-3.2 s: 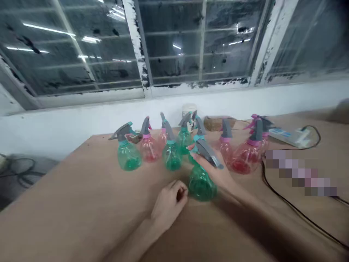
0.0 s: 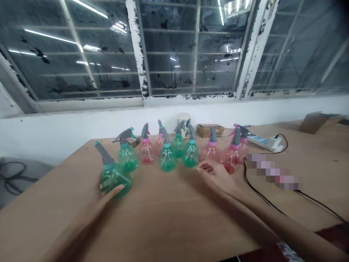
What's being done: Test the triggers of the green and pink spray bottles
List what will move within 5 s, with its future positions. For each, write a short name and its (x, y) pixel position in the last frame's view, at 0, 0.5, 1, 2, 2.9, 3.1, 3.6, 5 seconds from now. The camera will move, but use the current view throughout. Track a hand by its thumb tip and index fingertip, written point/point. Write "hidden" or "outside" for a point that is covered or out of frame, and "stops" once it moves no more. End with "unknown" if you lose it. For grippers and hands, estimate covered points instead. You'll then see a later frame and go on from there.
pink spray bottle: (211, 151) (211, 151) (212, 157) (206, 173) stops
right hand: (200, 168)/(199, 169) (210, 148)/(219, 138) (209, 151)/(213, 148) (197, 162)/(196, 154) (195, 160)/(194, 154) (196, 160)/(193, 153) (199, 157)/(201, 159) (196, 160)/(195, 152)

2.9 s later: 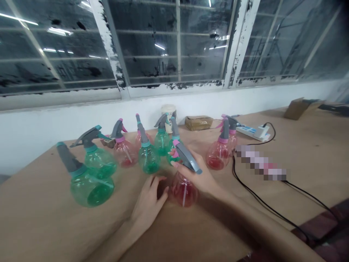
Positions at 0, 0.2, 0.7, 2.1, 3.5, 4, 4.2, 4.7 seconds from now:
right hand: (174, 164)/(174, 156) (176, 163)/(174, 155) (181, 160)/(183, 161) (176, 163)/(176, 153) (178, 161)/(179, 153) (179, 162)/(180, 154) (180, 161)/(182, 158) (182, 158)/(183, 156)

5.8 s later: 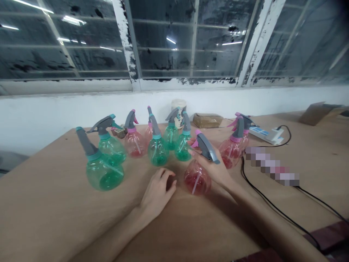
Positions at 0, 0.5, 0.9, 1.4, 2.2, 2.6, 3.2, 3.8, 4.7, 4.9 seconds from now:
pink spray bottle: (198, 171) (201, 174) (200, 172) (199, 172) (201, 168) (203, 169) (204, 162) (203, 144) stops
right hand: (191, 152)/(191, 142) (194, 151)/(197, 155) (194, 152)/(193, 149) (192, 152)/(192, 142) (197, 146)/(198, 142) (198, 146)/(201, 149) (202, 141)/(201, 135) (198, 126)/(208, 116) (229, 143)/(240, 135) (228, 145)/(232, 140)

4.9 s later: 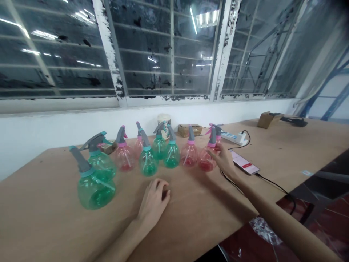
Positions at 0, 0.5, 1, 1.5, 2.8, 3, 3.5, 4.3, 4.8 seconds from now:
pink spray bottle: (208, 154) (214, 178) (204, 178) (181, 172) (174, 171) (174, 170) (172, 167) stops
right hand: (208, 149)/(211, 145) (215, 166)/(217, 151) (200, 156)/(198, 154) (179, 156)/(178, 154) (169, 155)/(169, 154) (169, 154)/(168, 154) (166, 155)/(165, 156) (165, 155)/(164, 155) (165, 155)/(163, 154)

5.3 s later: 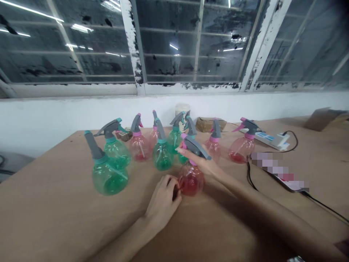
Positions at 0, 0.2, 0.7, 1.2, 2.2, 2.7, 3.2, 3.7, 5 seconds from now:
left hand: (176, 193)/(179, 192) (175, 193)/(179, 192) (176, 192)/(180, 191) (176, 192)/(179, 192) (176, 190)/(180, 179) (176, 189)/(177, 174) stops

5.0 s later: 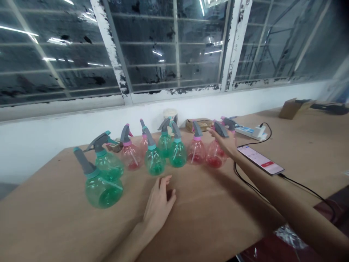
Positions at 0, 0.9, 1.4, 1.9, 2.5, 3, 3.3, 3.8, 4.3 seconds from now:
pink spray bottle: (230, 133) (230, 133) (232, 140) (248, 174) (207, 190) (204, 187) (197, 186) (187, 179) (179, 173)

